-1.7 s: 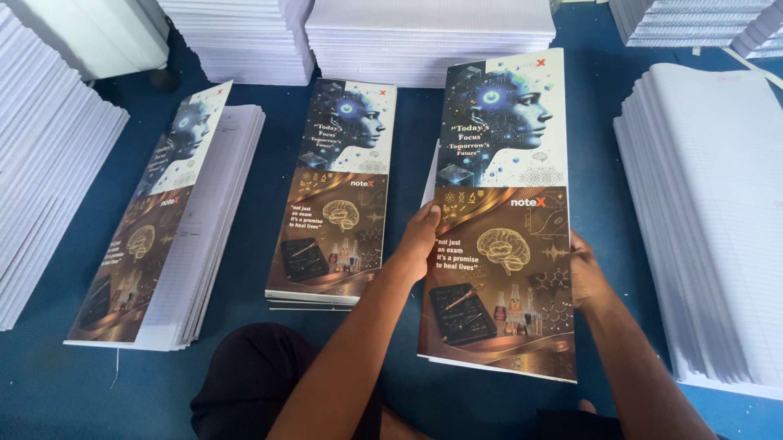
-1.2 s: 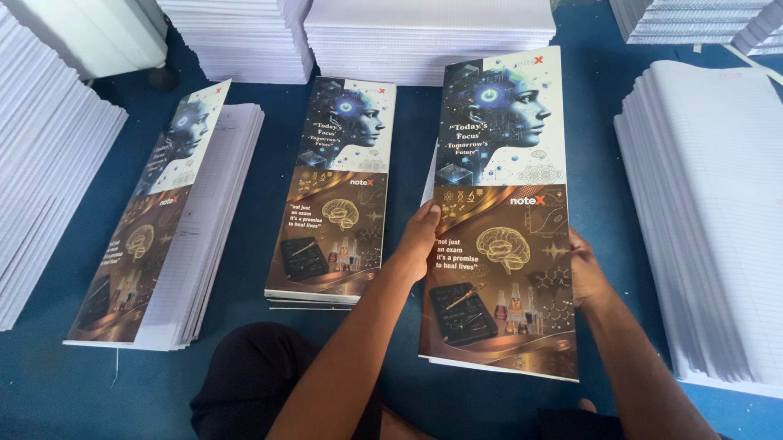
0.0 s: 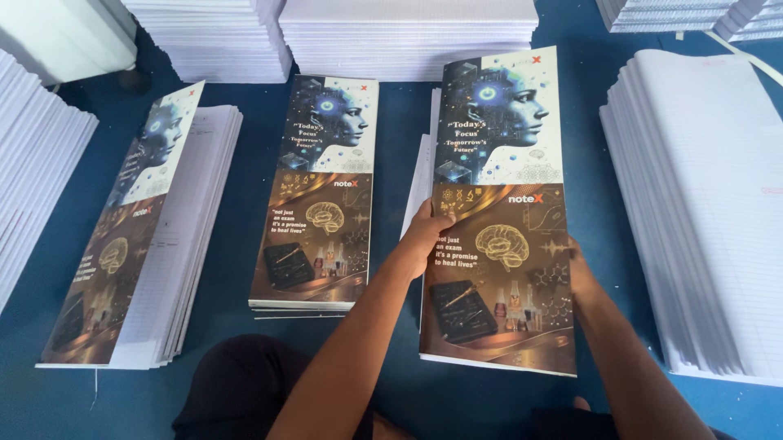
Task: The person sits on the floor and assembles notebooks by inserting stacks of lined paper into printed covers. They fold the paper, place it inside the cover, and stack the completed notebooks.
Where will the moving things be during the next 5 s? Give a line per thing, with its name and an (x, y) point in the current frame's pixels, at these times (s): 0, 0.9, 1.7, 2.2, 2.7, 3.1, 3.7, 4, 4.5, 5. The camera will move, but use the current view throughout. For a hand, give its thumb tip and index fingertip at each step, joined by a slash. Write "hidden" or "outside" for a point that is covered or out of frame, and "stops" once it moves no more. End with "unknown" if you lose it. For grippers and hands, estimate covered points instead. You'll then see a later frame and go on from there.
notebook with printed noteX cover: (500, 205) (486, 226) (481, 230) (484, 232) (481, 224) (443, 191) (260, 166) (167, 171) (74, 179) (90, 219)
left hand: (454, 216)/(451, 197) (445, 238)/(441, 225) (441, 239)/(438, 224) (446, 238)/(445, 225) (441, 228)/(431, 211) (397, 192)/(389, 170) (210, 171)/(213, 152) (108, 175)/(115, 161) (14, 186)/(30, 174) (32, 222)/(47, 211)
right hand: (538, 242)/(542, 222) (524, 241)/(514, 241) (510, 248)/(514, 252) (510, 251)/(507, 246) (508, 247)/(510, 241) (477, 213)/(472, 205) (291, 187)/(293, 180) (213, 190)/(224, 180) (105, 211)/(113, 189) (114, 249)/(117, 230)

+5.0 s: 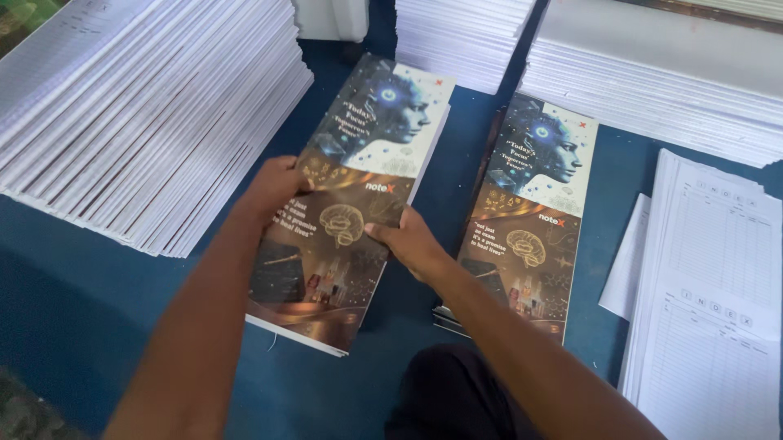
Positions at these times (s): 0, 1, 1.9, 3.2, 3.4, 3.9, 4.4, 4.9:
left hand: (314, 182)/(319, 174) (321, 189)/(317, 178) (321, 184)/(321, 184) (265, 266)/(222, 267) (266, 282)/(236, 292) (272, 276)/(255, 279) (257, 274)/(256, 271) (269, 251)/(257, 238)
right hand: (368, 226)/(367, 209) (366, 231)/(395, 224) (366, 236)/(400, 226) (361, 239)/(397, 227) (362, 237)/(394, 229) (365, 231)/(395, 233) (391, 220)/(408, 220) (439, 216)/(444, 218)

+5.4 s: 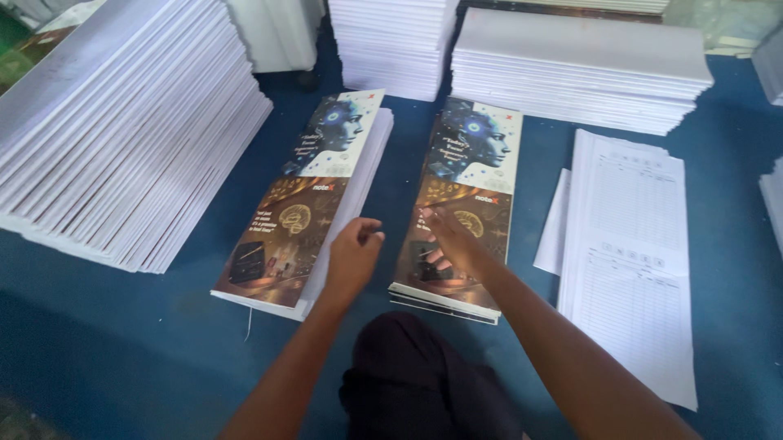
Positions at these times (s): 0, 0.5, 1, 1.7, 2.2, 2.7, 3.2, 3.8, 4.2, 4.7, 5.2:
left hand: (379, 233)/(376, 224) (499, 263)/(501, 250) (572, 320)/(571, 306) (581, 390)/(593, 340) (584, 390)/(589, 339) (594, 395)/(588, 331) (652, 376)/(618, 325) (663, 374)/(655, 355) (671, 374)/(659, 358) (632, 338)/(614, 356) (630, 344)/(618, 358)
right hand: (429, 213)/(434, 208) (518, 242)/(521, 236) (629, 303)/(653, 292) (672, 362)/(693, 356) (686, 356)/(704, 350) (680, 340)/(682, 345) (670, 332)/(678, 348) (686, 314)/(662, 323) (699, 314)/(661, 339) (676, 317)/(664, 343) (694, 318)/(691, 327)

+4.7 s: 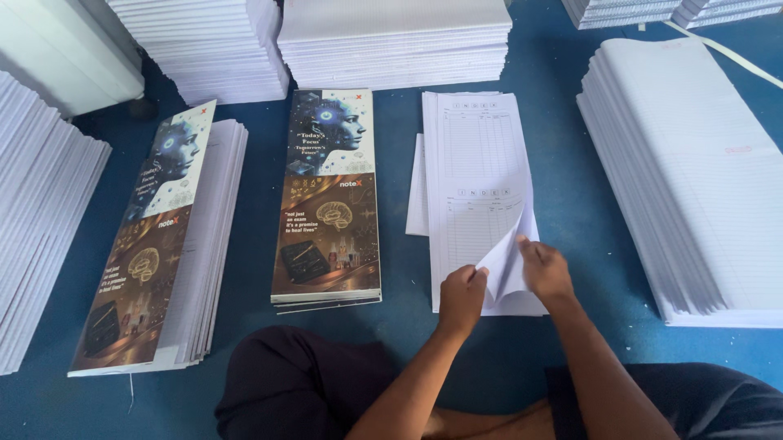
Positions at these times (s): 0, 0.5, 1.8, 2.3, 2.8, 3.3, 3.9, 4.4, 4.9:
left hand: (484, 269)/(476, 289) (485, 274)/(479, 290) (402, 263)/(389, 249) (413, 298)/(395, 282) (400, 277)/(376, 262) (415, 271)/(404, 256) (476, 264)/(474, 250) (555, 260)/(549, 252) (660, 269)/(639, 257)
right hand: (521, 237)/(522, 262) (530, 234)/(536, 242) (566, 253)/(572, 255) (571, 268)/(589, 261) (578, 262)/(602, 249) (638, 203)/(653, 191) (678, 237)/(708, 207) (691, 239)/(716, 211) (660, 229)/(686, 207)

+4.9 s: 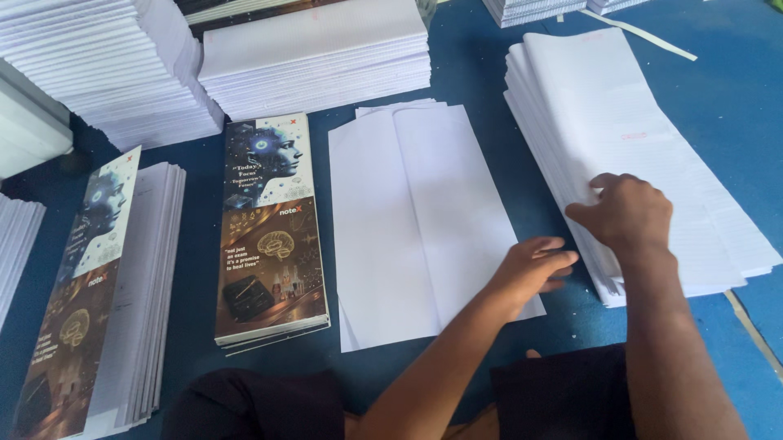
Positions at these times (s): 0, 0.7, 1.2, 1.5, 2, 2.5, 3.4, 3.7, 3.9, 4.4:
folded white index sheet: (420, 222) (420, 222) (420, 222) (420, 222) (420, 222) (420, 222) (398, 222) stops
folded bundle of lined paper: (612, 154) (599, 162) (585, 174) (585, 174) (588, 173) (567, 190) (502, 187) (501, 189) stops
left hand: (573, 255)/(560, 244) (580, 245)/(579, 243) (534, 245)/(533, 239) (516, 204)/(527, 217) (530, 201)/(526, 205) (505, 215)/(502, 215) (370, 261)/(341, 248) (378, 261)/(336, 254) (384, 260)/(335, 253) (385, 258)/(335, 250)
right hand: (573, 215)/(596, 190) (601, 204)/(629, 196) (611, 213)/(656, 221) (614, 216)/(652, 224) (630, 202)/(655, 210) (598, 189)/(612, 191) (523, 199)/(534, 174) (521, 201)/(529, 176) (523, 202)/(530, 180) (519, 203)/(525, 184)

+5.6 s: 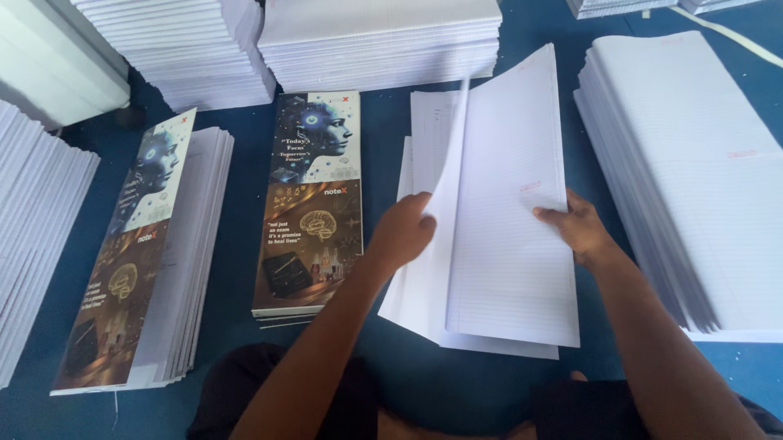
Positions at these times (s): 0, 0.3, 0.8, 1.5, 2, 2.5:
folded white index sheet: (443, 220) (475, 199) (493, 219) (496, 203) stops
left hand: (428, 217)/(426, 196) (489, 214)/(491, 212) (443, 219)/(425, 214) (432, 199)/(440, 200) (432, 194)/(443, 197) (434, 191)/(441, 200)

